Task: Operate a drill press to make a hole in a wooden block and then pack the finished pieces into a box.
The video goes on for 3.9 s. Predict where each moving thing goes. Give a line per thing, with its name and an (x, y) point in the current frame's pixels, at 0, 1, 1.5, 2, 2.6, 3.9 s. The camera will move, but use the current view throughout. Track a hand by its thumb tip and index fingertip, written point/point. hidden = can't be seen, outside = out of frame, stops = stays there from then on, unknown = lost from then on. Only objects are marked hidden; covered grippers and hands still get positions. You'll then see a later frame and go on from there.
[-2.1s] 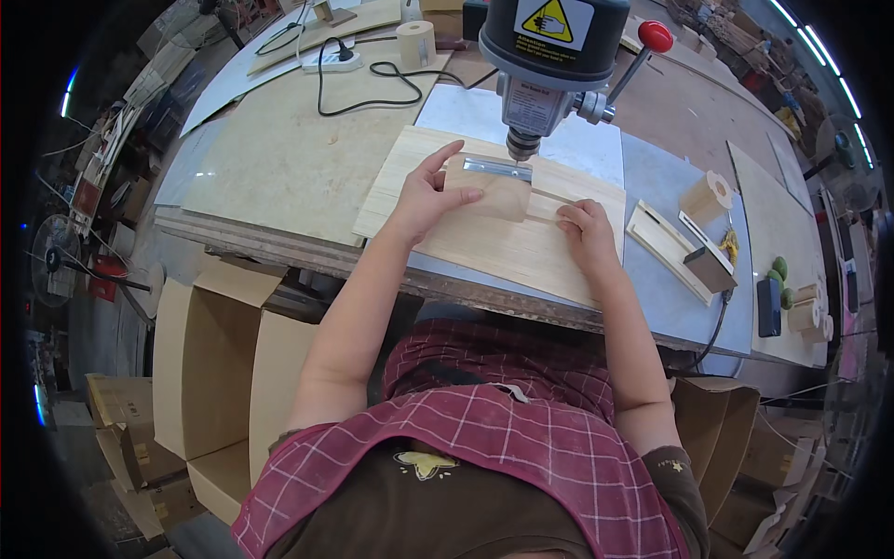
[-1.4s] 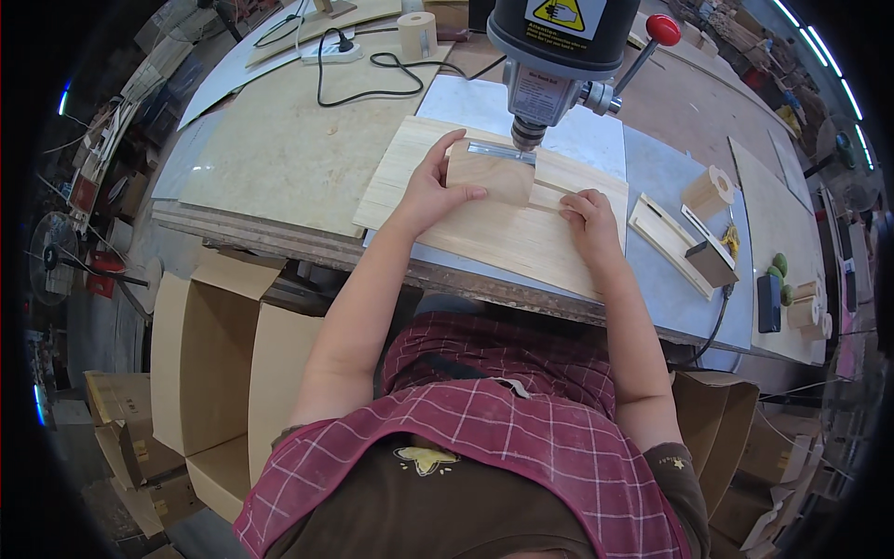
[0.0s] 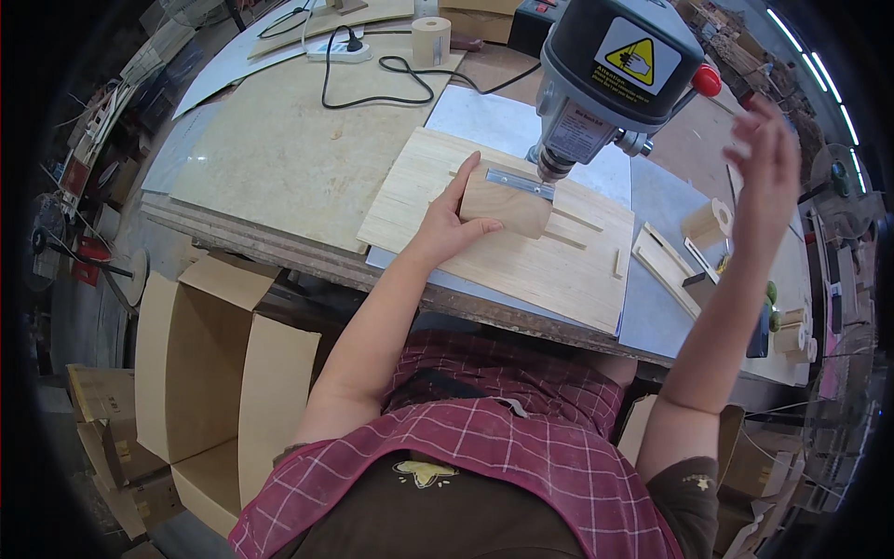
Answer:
drill press lever with red knob: (682, 106) (690, 143) (674, 160) (665, 168) (654, 182) (635, 200)
right hand: (749, 126)/(742, 105) (704, 104)/(705, 129) (690, 150)/(694, 171) (677, 171)/(680, 186) (646, 209)/(653, 208) (601, 237)/(608, 229)

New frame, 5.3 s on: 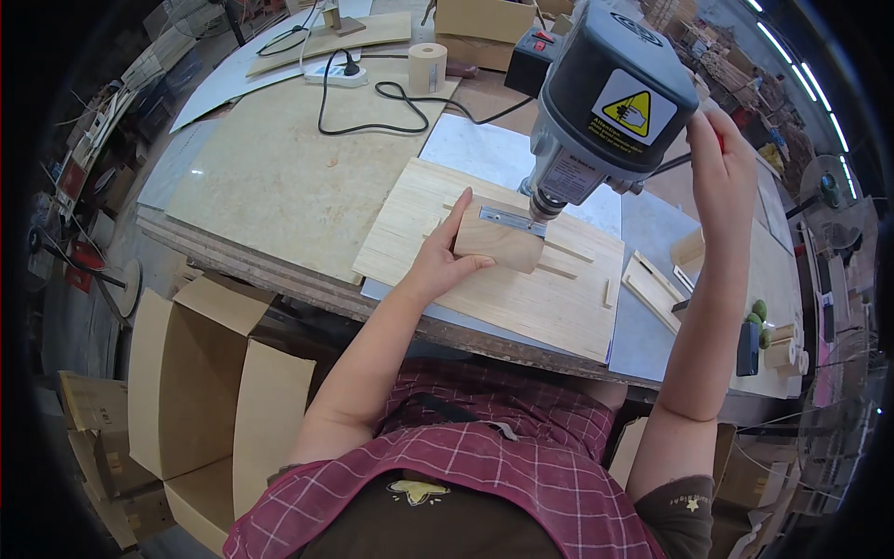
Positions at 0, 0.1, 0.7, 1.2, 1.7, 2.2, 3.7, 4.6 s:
slotted wooden cylinder block: (500, 236) (502, 236) (527, 240) stops
metal drilling guide plate: (513, 221) (513, 221) (540, 226) (545, 233) stops
drill press lever with red knob: (675, 162) (678, 149) (677, 141) (679, 153) (675, 167) (668, 183) (648, 205) (636, 220)
left hand: (492, 265)/(468, 188) (493, 264)/(467, 188) (517, 267)/(491, 193) (519, 272)/(500, 196) stops
right hand: (693, 112)/(692, 129) (692, 94)/(687, 112) (683, 88)/(673, 99) (693, 101)/(685, 120) (693, 126)/(687, 133) (694, 153)/(687, 168) (663, 214)/(664, 227) (624, 254)/(629, 253)

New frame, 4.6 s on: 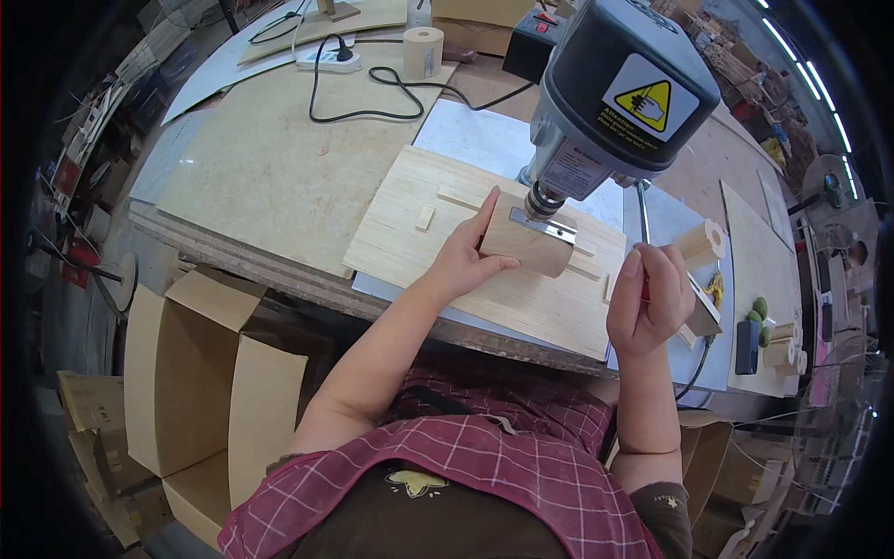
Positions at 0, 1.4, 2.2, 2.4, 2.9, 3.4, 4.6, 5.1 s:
slotted wooden cylinder block: (528, 239) (526, 237) (528, 235) (529, 234) (520, 256) (521, 307) (536, 326) (535, 327)
metal drilling guide plate: (542, 225) (541, 224) (541, 220) (543, 221) (533, 249) (536, 323) (555, 352) (587, 368)
drill press lever with red knob: (644, 219) (626, 227) (684, 184) (691, 141) (681, 145) stops
left hand: (516, 265)/(493, 187) (514, 264)/(492, 186) (515, 261)/(494, 184) (515, 261)/(496, 186) (504, 289)/(485, 207) (494, 347)/(465, 268) (513, 371)/(477, 299) (514, 368)/(479, 301)
right hand: (628, 254)/(634, 253) (588, 262)/(595, 257) (696, 150)/(698, 162) (693, 87)/(692, 108) (679, 175)/(671, 172) (574, 341)/(574, 323) (586, 366)/(600, 360) (628, 377)/(640, 379)

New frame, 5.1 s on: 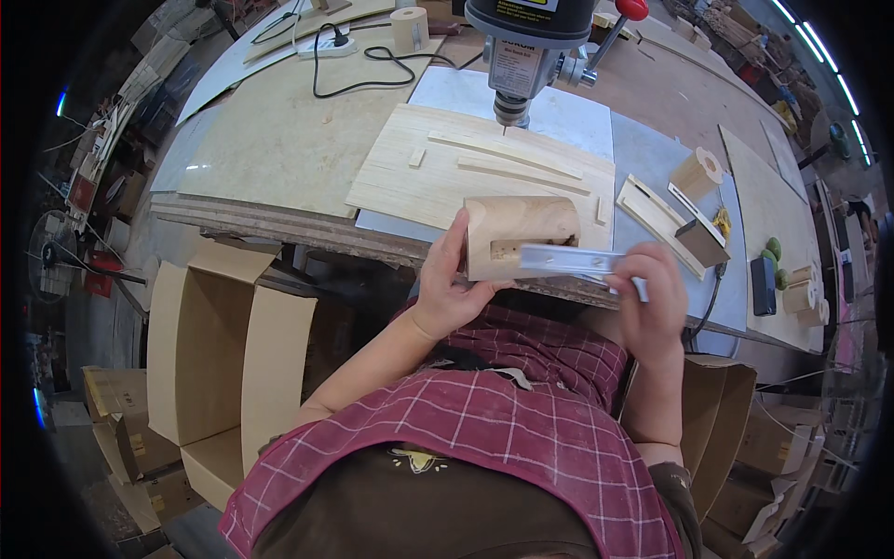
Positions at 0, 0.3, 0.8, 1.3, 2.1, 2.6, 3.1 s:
slotted wooden cylinder block: (522, 238) (519, 235) (522, 237) (540, 248) (538, 255) (540, 269) (542, 276)
metal drilling guide plate: (570, 260) (686, 232) (691, 238) (558, 265) (551, 266) (553, 259) (552, 285)
left hand: (508, 285)/(464, 212) (509, 282)/(454, 203) (513, 286)/(456, 203) (516, 295)/(474, 211) (517, 304)/(483, 216) (515, 309)/(504, 249) (518, 321)/(517, 287)
right hand: (616, 270)/(627, 268) (697, 266)/(705, 268) (702, 272)/(708, 275) (600, 278)/(612, 275) (592, 282)/(596, 275) (595, 291)/(591, 275) (594, 308)/(595, 297)

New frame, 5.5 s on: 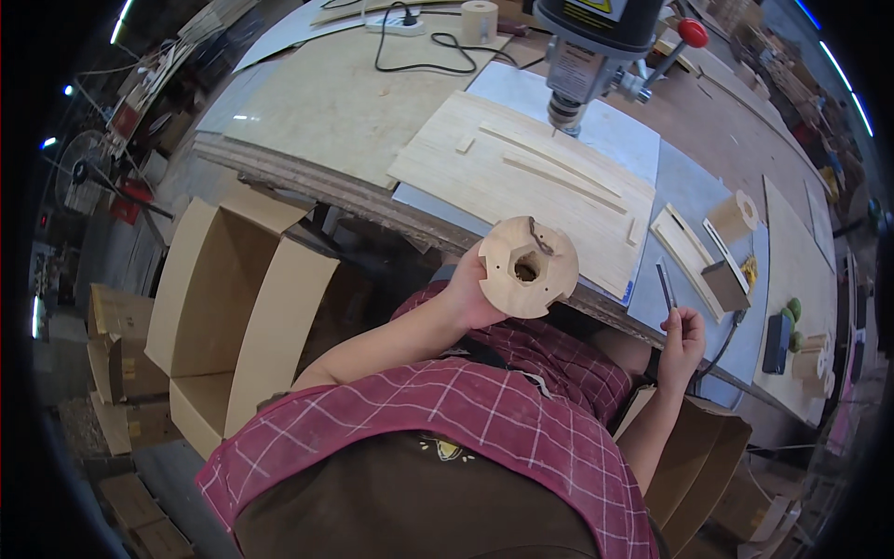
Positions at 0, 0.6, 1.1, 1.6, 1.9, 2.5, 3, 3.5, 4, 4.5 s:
slotted wooden cylinder block: (528, 267) (429, 277) (227, 292) (252, 353) (268, 372) (269, 370) hidden hidden hidden hidden
metal drilling guide plate: (666, 286) hidden hidden hidden hidden hidden (679, 300) (670, 294) stops
left hand: (500, 234)/(539, 232) (393, 294)/(406, 231) (215, 300)/(204, 291) (247, 351)/(233, 355) (263, 369)/(251, 374) (270, 391)/(257, 382) (205, 289)/(196, 282) (355, 266)/(350, 238) (462, 311)/(468, 288) (504, 304)/(508, 291)
right hand: (672, 311)/(673, 315) (688, 290)/(686, 297) (690, 239)/(687, 244) (657, 183)/(658, 190) (677, 193)/(678, 200) (736, 327)/(733, 334) (693, 319)/(695, 324) (682, 337)/(691, 328) (657, 485)/(656, 486) (702, 463)/(705, 464)

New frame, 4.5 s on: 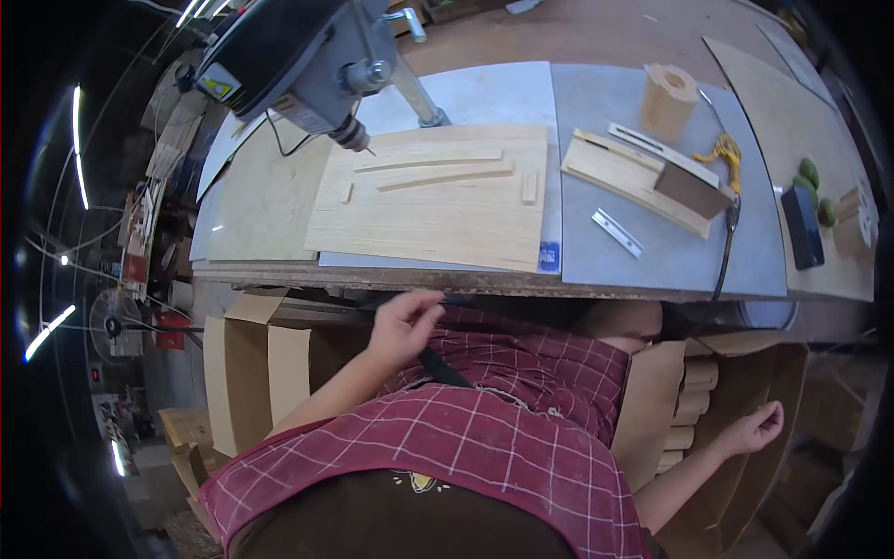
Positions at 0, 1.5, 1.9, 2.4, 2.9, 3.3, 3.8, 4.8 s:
slotted wooden cylinder block: hidden hidden (661, 372) (659, 367) (701, 393) (748, 400) (431, 315) (379, 314)
left hand: (437, 311)/(437, 297) (424, 314)/(421, 313) (417, 317)/(414, 316) (418, 326)/(414, 321) (443, 335)/(441, 321) (451, 332)/(464, 292) (404, 347)/(391, 281) (353, 305)/(354, 273)
right hand: (769, 407)/(774, 406) (662, 397)/(663, 399) (652, 366)/(645, 376) (638, 372)/(643, 367) (693, 412)/(689, 412) (758, 437)/(751, 390) (458, 332)/(460, 288) (527, 161)/(528, 144)

